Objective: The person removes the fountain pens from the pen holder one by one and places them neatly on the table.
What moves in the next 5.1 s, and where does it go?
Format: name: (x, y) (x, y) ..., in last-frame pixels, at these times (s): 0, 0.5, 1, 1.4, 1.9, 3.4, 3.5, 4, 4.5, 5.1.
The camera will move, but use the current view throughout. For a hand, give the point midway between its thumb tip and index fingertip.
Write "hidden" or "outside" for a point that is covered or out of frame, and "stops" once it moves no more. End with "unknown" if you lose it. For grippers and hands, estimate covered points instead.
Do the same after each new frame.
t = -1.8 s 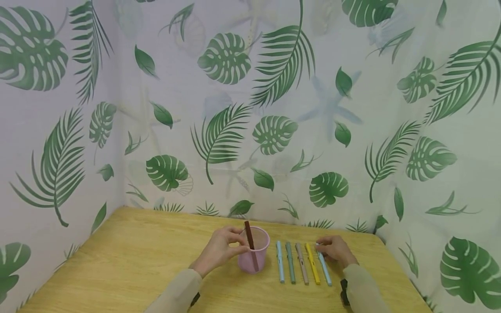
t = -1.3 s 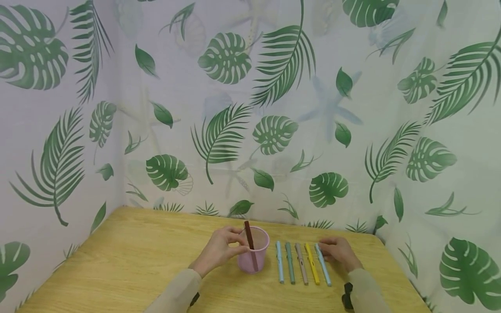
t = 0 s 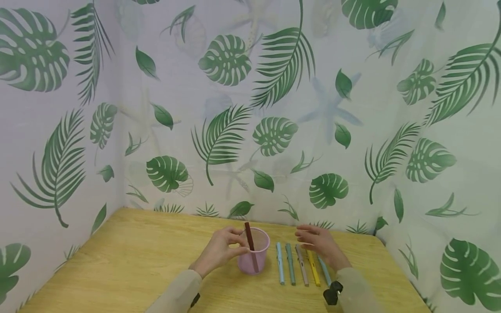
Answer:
dark red fountain pen: (252, 247) (252, 247) (252, 247) (252, 247) (252, 247) (251, 248) (251, 247) (254, 244) (258, 233) (264, 228)
right hand: (302, 224) (291, 226) (280, 226) (273, 223) (267, 218) (252, 221) (252, 222) (256, 218) (267, 208) (275, 200)

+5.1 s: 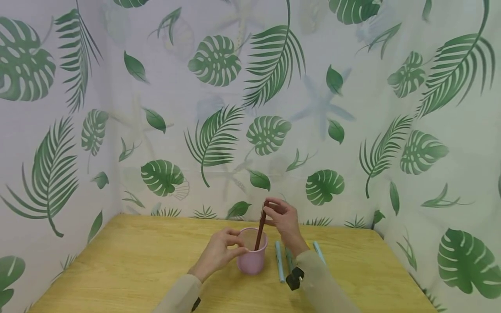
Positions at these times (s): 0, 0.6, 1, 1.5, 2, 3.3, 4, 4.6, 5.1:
dark red fountain pen: (261, 227) (269, 224) (276, 228) (286, 236) (296, 244) (331, 260) stops
right hand: (271, 199) (279, 196) (284, 200) (290, 207) (298, 214) (325, 231) (331, 236) (330, 237) (327, 238)

